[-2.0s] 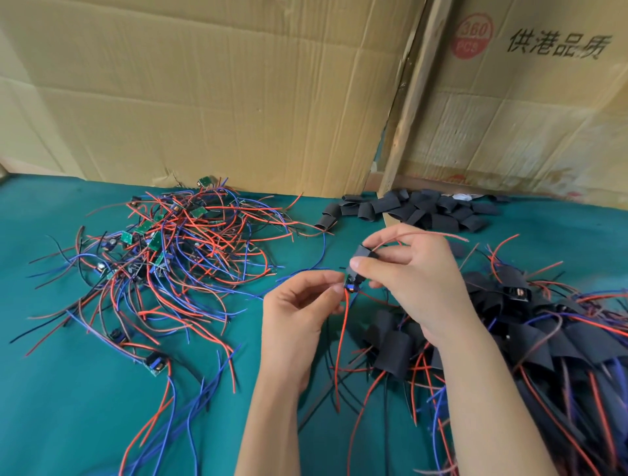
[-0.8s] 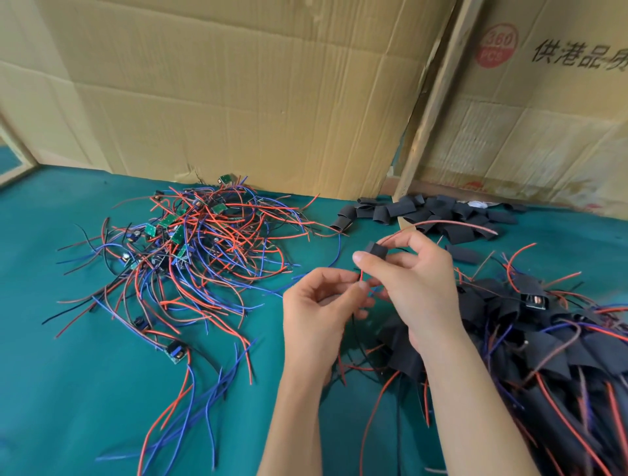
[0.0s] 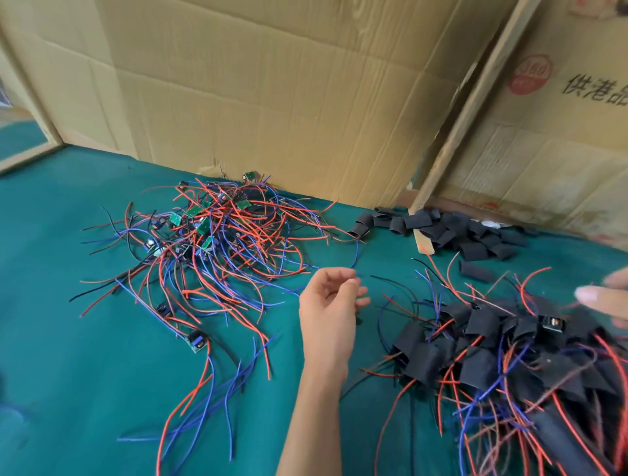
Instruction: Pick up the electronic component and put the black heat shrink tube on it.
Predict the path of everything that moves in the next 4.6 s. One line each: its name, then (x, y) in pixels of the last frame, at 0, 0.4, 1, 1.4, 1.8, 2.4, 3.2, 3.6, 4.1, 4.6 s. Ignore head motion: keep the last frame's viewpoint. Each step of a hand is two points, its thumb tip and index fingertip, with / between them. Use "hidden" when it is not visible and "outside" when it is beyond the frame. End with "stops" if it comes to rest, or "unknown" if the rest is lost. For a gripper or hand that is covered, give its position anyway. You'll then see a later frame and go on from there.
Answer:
small green circuit board with red and black wires: hidden hidden hidden (315, 233) (366, 267) (388, 296) (417, 277) (372, 278) (368, 298) (378, 302)
left hand: (351, 285)/(356, 279) (356, 289)/(362, 277) (349, 293)/(353, 282) (320, 268)/(329, 264) (354, 295)/(364, 265) (379, 292)/(397, 287) (382, 275)/(403, 276) (365, 273)/(382, 264) (356, 294)/(390, 286) (378, 293)/(398, 295)

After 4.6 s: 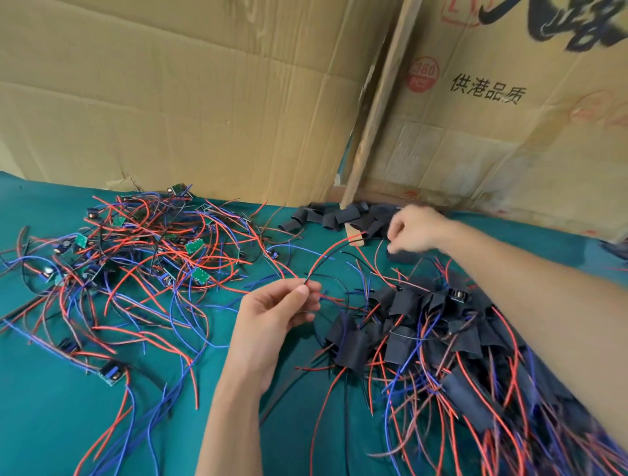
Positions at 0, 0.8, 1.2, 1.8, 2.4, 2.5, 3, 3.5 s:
small green circuit board with red and black wires: (304, 299) (289, 303) (302, 297) (309, 301) (309, 303) (309, 303) (303, 301) (302, 299)
black heat shrink tube: (403, 256) (385, 205) (388, 219) (382, 222) (383, 225) (383, 225) (351, 243) (311, 277)
left hand: (305, 290)/(322, 290) (291, 282)/(304, 274) (307, 288)/(320, 277) (313, 295)/(326, 282) (311, 300)/(324, 296) (312, 301)/(325, 296) (308, 292)/(322, 283) (301, 306)/(303, 267)
right hand: (387, 249)/(392, 242) (378, 202)/(402, 199) (388, 214)/(404, 227) (387, 214)/(397, 225) (388, 216)/(397, 229) (388, 217)/(396, 228) (346, 239)/(358, 232) (301, 280)/(313, 264)

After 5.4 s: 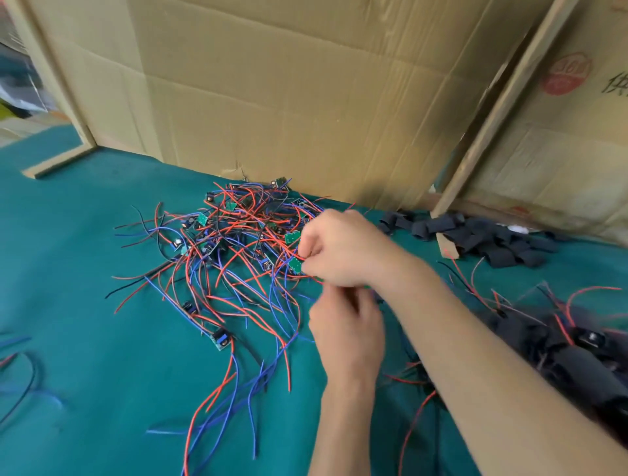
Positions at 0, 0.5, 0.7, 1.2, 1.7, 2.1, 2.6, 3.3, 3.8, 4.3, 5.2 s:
small circuit board with blue and red wires: (296, 266) (331, 235) (410, 165) (370, 286) (383, 310) (386, 320) (384, 318) (393, 335) (394, 324) (404, 295) (400, 293)
black heat shrink tube: hidden hidden hidden hidden hidden (476, 212) (395, 269) (495, 231) (410, 272) (435, 272) (411, 283)
left hand: (358, 284)/(361, 296) (384, 301)/(388, 303) (370, 296)/(379, 293) (362, 268)/(383, 280) (379, 275)/(397, 275) (385, 279)/(391, 266) (383, 281)/(405, 285) (397, 297)/(415, 292) (403, 291)/(397, 275) (407, 310)/(400, 294) (388, 294)/(380, 287)
right hand: (311, 260)/(302, 257) (325, 239)/(329, 238) (408, 163)/(404, 165) (376, 281)/(376, 280) (458, 252)/(468, 247) (468, 211)/(486, 207) (387, 275)/(393, 258) (496, 224)/(526, 221) (407, 268)/(425, 255) (433, 265)/(451, 257) (409, 272)/(419, 268)

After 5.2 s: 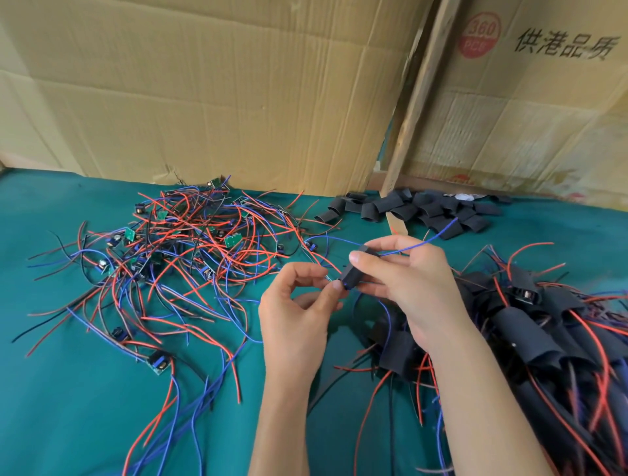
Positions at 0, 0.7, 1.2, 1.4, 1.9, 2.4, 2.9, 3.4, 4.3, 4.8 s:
small circuit board with blue and red wires: (346, 282) (433, 257) hidden hidden hidden hidden hidden hidden hidden hidden
black heat shrink tube: (357, 269) (440, 250) hidden hidden hidden hidden hidden hidden hidden hidden
small circuit board with blue, pink, red and black wires: (311, 245) (311, 245) (311, 245) (312, 246) (313, 233) (309, 265) (290, 273) (310, 294) (320, 305) (321, 305)
black heat shrink tube: hidden hidden hidden hidden hidden hidden hidden hidden (388, 238) (374, 247)
left hand: (336, 284)/(325, 279) (336, 283)/(336, 280) (308, 286)/(313, 277) (302, 290)/(306, 273) (293, 271)/(299, 261) (306, 265)/(315, 255) (282, 276)/(292, 260) (305, 274)/(322, 280) (308, 263)/(324, 286) (319, 271)/(338, 276)
right hand: (352, 259)/(364, 252) (427, 246)/(432, 231) (391, 222)/(390, 220) (320, 256)/(323, 255) (313, 239)/(326, 242) (324, 281)/(321, 280) (341, 231)/(348, 231) (390, 217)/(405, 205) (408, 201)/(388, 222) (382, 209)/(378, 231)

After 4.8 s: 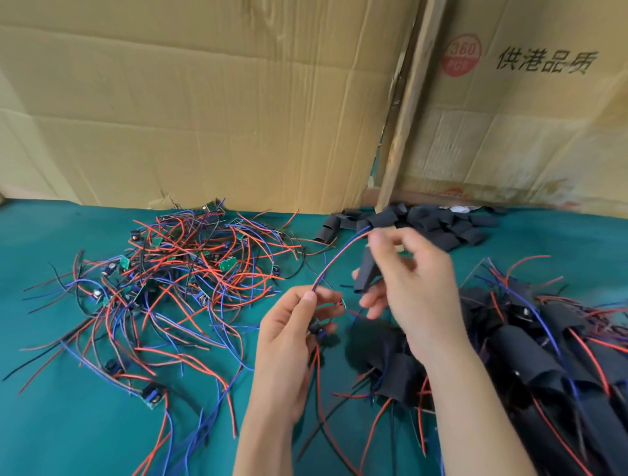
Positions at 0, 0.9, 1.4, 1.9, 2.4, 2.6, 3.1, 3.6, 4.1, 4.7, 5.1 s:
small circuit board with blue, pink, red and black wires: (317, 330) (313, 328) (320, 328) (319, 329) (346, 304) (335, 302) (336, 306) (334, 300) (330, 287) (339, 297) (325, 299)
black heat shrink tube: (368, 269) (391, 238) (406, 242) (336, 280) (380, 265) (370, 271) (350, 288) (353, 282) (348, 267) (350, 272) (334, 283)
left hand: (314, 294)/(333, 300) (303, 293)/(326, 291) (320, 299)/(341, 297) (321, 299)/(323, 299) (347, 320)/(335, 302) (335, 316)/(330, 303) (330, 313)/(333, 305) (331, 306)/(311, 298) (332, 306)/(319, 300) (341, 305)/(338, 302) (330, 299)/(326, 299)
right hand: (374, 231)/(371, 252) (402, 215)/(406, 229) (422, 220)/(423, 239) (328, 266)/(344, 262) (380, 251)/(382, 248) (367, 253)/(369, 254) (338, 269)/(349, 275) (335, 265)/(342, 273) (341, 270)/(338, 268) (343, 281)/(334, 244) (323, 298)/(328, 266)

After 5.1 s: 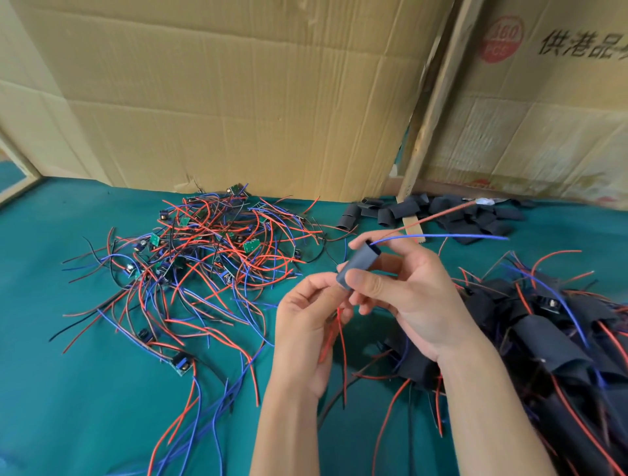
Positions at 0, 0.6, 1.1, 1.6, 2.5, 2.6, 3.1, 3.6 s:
small circuit board with red and blue wires: (357, 288) (357, 288) (357, 288) (362, 268) (354, 299) (353, 298) (351, 309) (361, 320)
black heat shrink tube: (387, 217) (387, 217) (387, 217) (385, 214) (383, 211) (382, 211) (385, 196) (388, 170)
left hand: (352, 281)/(348, 282) (329, 286)/(333, 284) (329, 286)/(336, 278) (334, 271)/(345, 266) (347, 282)/(362, 281) (347, 283)/(366, 282) (353, 288)/(369, 286) (367, 289)/(381, 296)

